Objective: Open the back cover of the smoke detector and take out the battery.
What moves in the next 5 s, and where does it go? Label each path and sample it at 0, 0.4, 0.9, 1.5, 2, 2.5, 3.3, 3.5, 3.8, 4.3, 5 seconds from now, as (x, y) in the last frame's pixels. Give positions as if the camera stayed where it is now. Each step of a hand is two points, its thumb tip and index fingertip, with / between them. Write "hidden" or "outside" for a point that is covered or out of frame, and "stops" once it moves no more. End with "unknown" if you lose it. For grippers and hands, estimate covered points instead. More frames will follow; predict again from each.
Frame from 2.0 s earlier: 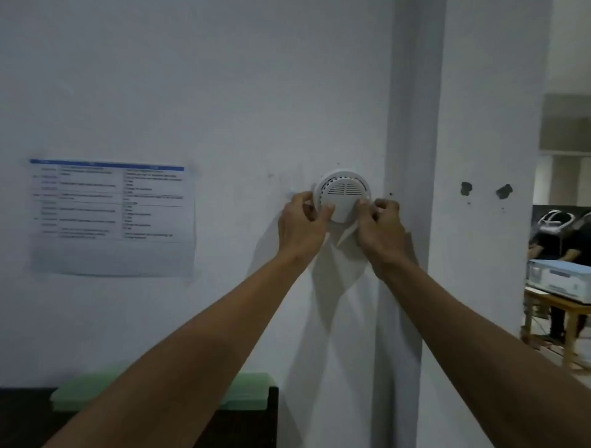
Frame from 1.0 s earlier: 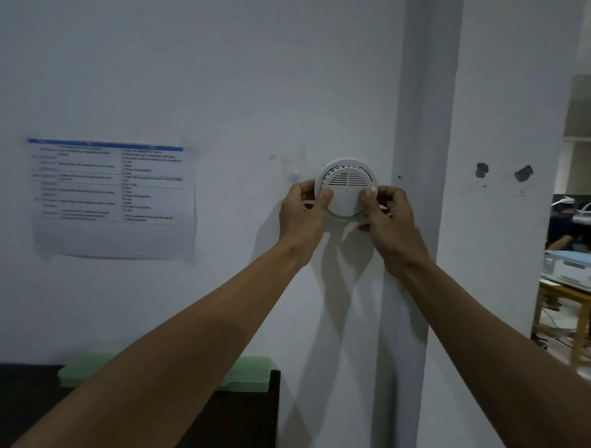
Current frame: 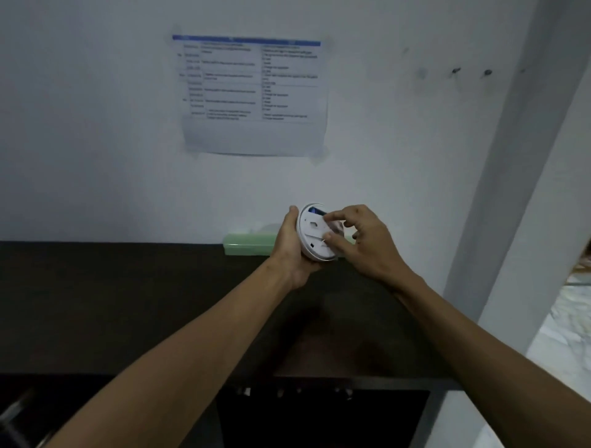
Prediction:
round white smoke detector: (320, 232) (325, 246) (338, 247) (337, 248) (341, 252) (337, 249) (336, 246) (316, 240) (307, 229) (316, 232) (325, 234)
white slotted cover plate: (319, 228) (324, 244) (337, 247) (337, 243) (341, 249) (338, 245) (351, 236) (354, 256) (353, 302) (358, 319) (361, 321)
black 9-volt battery: (319, 212) (323, 227) (333, 231) (336, 230) (336, 232) (334, 229) (330, 230) (320, 226) (308, 217) (317, 221) (328, 221)
left hand: (288, 209)/(324, 220) (323, 238)/(326, 228) (341, 273)/(334, 220) (337, 272)/(336, 222) (345, 275)/(339, 227) (340, 273)/(335, 223) (338, 273)/(333, 223) (321, 266)/(313, 216) (313, 252)/(300, 208) (321, 255)/(308, 211) (325, 263)/(321, 209)
right hand: (327, 233)/(327, 217) (332, 249)/(332, 228) (344, 254)/(335, 231) (354, 248)/(350, 230) (348, 255)/(343, 237) (343, 250)/(341, 233) (357, 243)/(349, 226) (360, 265)/(350, 245) (358, 310)/(345, 290) (357, 324)/(343, 304) (364, 250)/(362, 238)

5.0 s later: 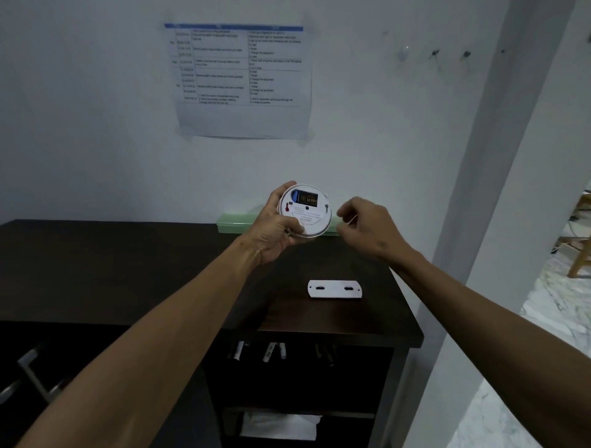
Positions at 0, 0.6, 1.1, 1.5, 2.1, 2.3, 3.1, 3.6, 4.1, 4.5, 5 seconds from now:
round white smoke detector: (305, 211) (317, 208) (318, 206) (322, 199) (326, 207) (327, 208) (323, 214) (325, 222) (324, 223) (325, 224) (327, 248)
black 9-volt battery: (307, 198) (318, 195) (321, 194) (330, 189) (332, 194) (334, 194) (330, 200) (334, 206) (336, 208) (340, 203) (350, 220)
left hand: (303, 236)/(302, 187) (310, 231)/(305, 190) (314, 226)/(311, 192) (331, 222)/(320, 186) (328, 223)/(320, 184) (331, 222)/(321, 185) (323, 227)/(318, 190) (326, 233)/(320, 197) (328, 233)/(317, 198) (330, 232)/(316, 198) (325, 244)/(311, 238)
right hand: (340, 225)/(339, 214) (332, 208)/(338, 199) (334, 206)/(343, 192) (334, 188)/(330, 189) (327, 193)/(340, 182) (327, 193)/(339, 183) (327, 199)/(336, 187) (328, 215)/(337, 206) (333, 214)/(339, 209) (335, 207)/(338, 202) (344, 222)/(345, 218)

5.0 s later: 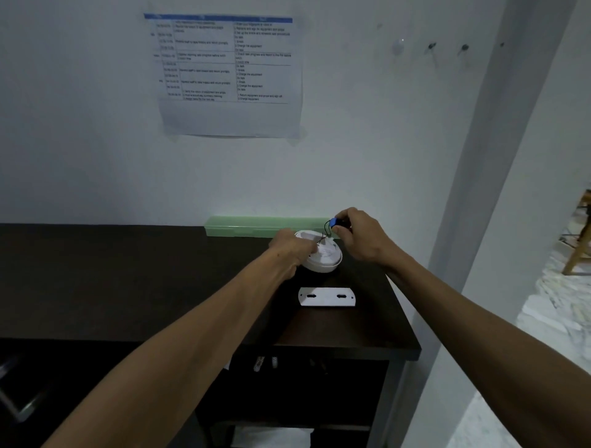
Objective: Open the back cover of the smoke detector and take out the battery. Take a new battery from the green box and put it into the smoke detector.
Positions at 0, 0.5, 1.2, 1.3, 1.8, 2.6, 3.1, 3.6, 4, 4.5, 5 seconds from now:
black 9-volt battery: (343, 223) (329, 233) (322, 231) (320, 232) (318, 228) (314, 227) (315, 224) (316, 224) (352, 238) (360, 269) (358, 269)
left hand: (317, 248)/(302, 241) (310, 246)/(290, 235) (312, 228)/(309, 229) (307, 228)/(308, 229) (308, 221)/(306, 225) (299, 217)/(302, 227) (302, 212)/(305, 223) (295, 212)/(299, 226) (295, 217)/(298, 225) (286, 225)/(297, 235) (296, 222)/(302, 226)
right hand: (336, 225)/(338, 221) (325, 241)/(324, 230) (318, 237)/(316, 228) (316, 238)/(314, 227) (311, 234)/(311, 224) (310, 233)/(309, 222) (310, 231)/(310, 221) (313, 230)/(309, 220) (351, 245)/(346, 239) (363, 276)/(353, 262) (357, 274)/(350, 258)

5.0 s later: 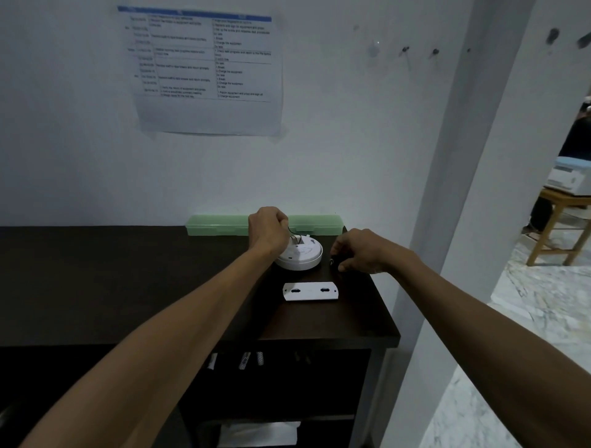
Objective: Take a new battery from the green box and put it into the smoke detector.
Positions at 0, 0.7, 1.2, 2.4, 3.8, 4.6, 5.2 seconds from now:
black 9-volt battery: hidden hidden hidden (303, 225) (337, 242) stops
long green plastic box: (246, 225) (246, 225) (277, 213) (277, 208) (283, 215) (281, 214) (274, 217)
left hand: (280, 219)/(286, 222) (265, 206)/(269, 209) (281, 228)/(284, 215) (281, 232)/(287, 194) (283, 234)/(287, 194) (283, 234)/(288, 194) (275, 229)/(285, 210)
right hand: (340, 268)/(332, 253) (335, 222)/(332, 209) (313, 228)/(307, 217) (306, 223)/(306, 218) (344, 245)/(336, 236) (345, 216)/(337, 211) (336, 217)/(330, 214)

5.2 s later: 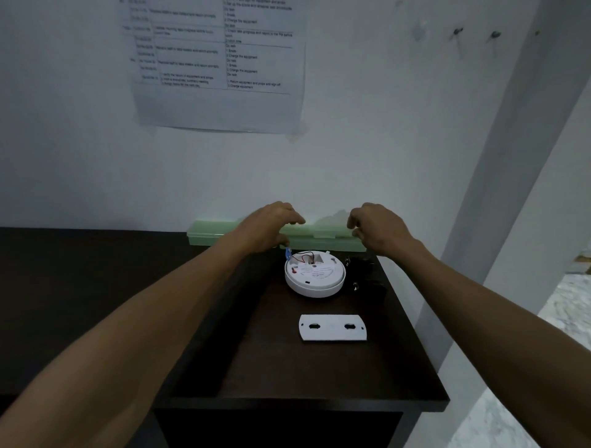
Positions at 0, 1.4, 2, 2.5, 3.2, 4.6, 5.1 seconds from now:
black 9-volt battery: (361, 265) (358, 263) (355, 255) (326, 240) stops
long green plastic box: (290, 235) (253, 262) stops
left hand: (288, 242)/(300, 220) (269, 232)/(297, 228) (276, 228)/(275, 233) (299, 239)/(292, 237) (304, 241)/(311, 234) (307, 247)/(309, 238) (312, 247)/(309, 233)
right hand: (359, 230)/(352, 226) (358, 266)/(351, 255) (355, 260)/(350, 249) (322, 248)/(319, 229) (325, 247)/(321, 237) stops

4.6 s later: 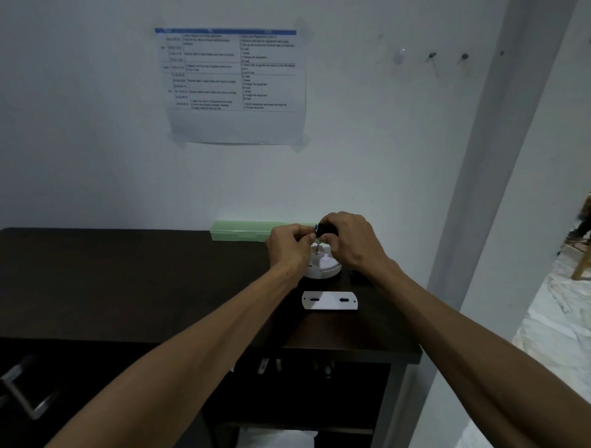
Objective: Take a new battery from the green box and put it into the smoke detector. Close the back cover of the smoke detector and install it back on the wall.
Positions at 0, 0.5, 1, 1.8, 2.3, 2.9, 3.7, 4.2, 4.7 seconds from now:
round white smoke detector: (320, 261) (320, 261) (320, 261) (315, 251) (314, 251) (315, 251) (310, 248) stops
black 9-volt battery: (327, 230) (325, 228) (320, 231) (333, 224) (326, 226) (320, 234) (312, 235) stops
left hand: (310, 237)/(312, 230) (314, 236)/(311, 225) (297, 243)/(303, 226) (327, 277)/(300, 232) (319, 260)/(306, 226) (322, 260)/(305, 226) (317, 260)/(299, 225) (313, 263)/(298, 226) (308, 269)/(296, 228)
right hand: (325, 235)/(323, 227) (322, 234)/(320, 227) (321, 233)/(309, 217) (325, 230)/(321, 220) (318, 239)/(319, 223) (317, 242)/(313, 234) (322, 247)/(312, 233) (329, 310)/(322, 283) (333, 311)/(328, 291)

